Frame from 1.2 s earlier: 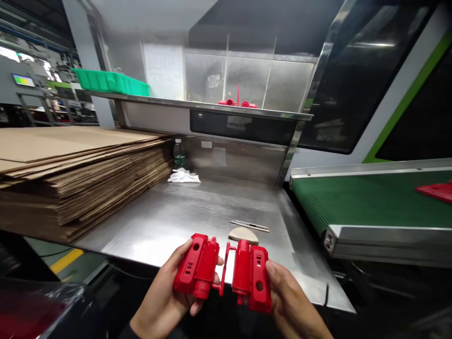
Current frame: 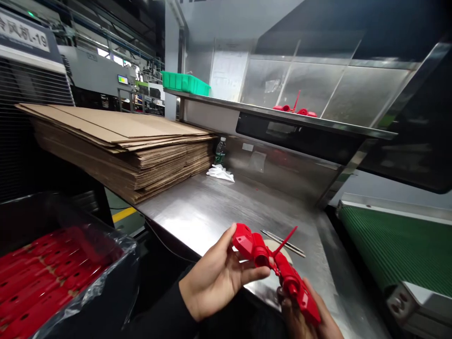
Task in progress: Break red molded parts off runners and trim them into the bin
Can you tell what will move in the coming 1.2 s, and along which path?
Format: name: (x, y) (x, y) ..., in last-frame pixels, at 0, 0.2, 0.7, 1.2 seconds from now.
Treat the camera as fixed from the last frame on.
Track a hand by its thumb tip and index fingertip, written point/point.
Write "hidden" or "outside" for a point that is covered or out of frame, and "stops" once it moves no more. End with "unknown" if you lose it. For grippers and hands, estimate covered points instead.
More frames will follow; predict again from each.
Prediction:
red molded plastic housing: (250, 247) (242, 240) (233, 243) (233, 250)
red molded plastic housing: (298, 290) (291, 281) (276, 280) (277, 294)
red plastic runner: (278, 251) (270, 244) (257, 246) (249, 261)
left hand: (237, 226)/(258, 240) (231, 226)/(244, 233) (230, 231)/(245, 236) (236, 236)/(245, 245)

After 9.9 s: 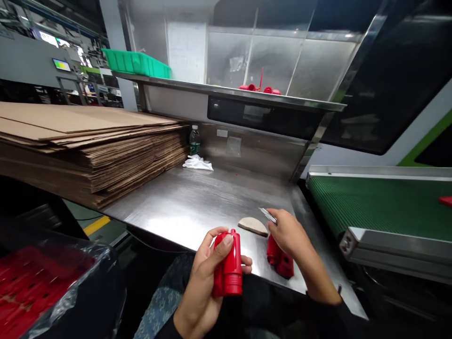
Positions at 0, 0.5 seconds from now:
red molded plastic housing: (227, 265) (209, 258)
left hand: (233, 236)/(228, 233) (214, 235)/(197, 219)
right hand: (270, 218)/(264, 214) (255, 219)/(249, 214)

